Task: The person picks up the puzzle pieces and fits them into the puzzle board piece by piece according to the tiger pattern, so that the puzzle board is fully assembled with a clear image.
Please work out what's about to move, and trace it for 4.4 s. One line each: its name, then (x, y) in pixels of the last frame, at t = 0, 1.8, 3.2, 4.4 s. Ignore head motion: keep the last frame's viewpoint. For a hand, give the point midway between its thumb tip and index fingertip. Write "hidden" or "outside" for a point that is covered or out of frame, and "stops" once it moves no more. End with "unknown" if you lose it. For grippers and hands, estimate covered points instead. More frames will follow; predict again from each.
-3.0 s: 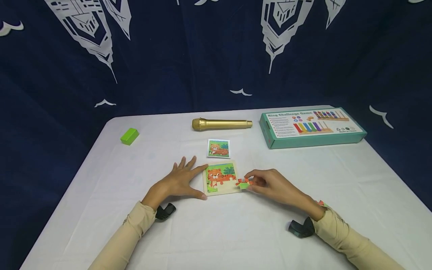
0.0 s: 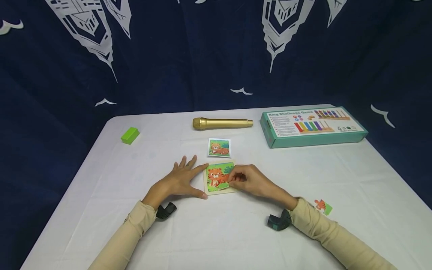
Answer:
right hand: (234, 184) (231, 186) (316, 203) (323, 202)

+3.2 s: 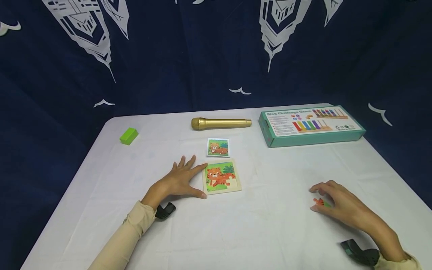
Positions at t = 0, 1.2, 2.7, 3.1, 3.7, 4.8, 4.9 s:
orange and green puzzle piece: (321, 203) (320, 202) (284, 175) (267, 178) (249, 178) (231, 182) (231, 182)
right hand: (314, 202) (322, 201) (287, 171) (273, 175) (257, 178) (240, 183) (240, 183)

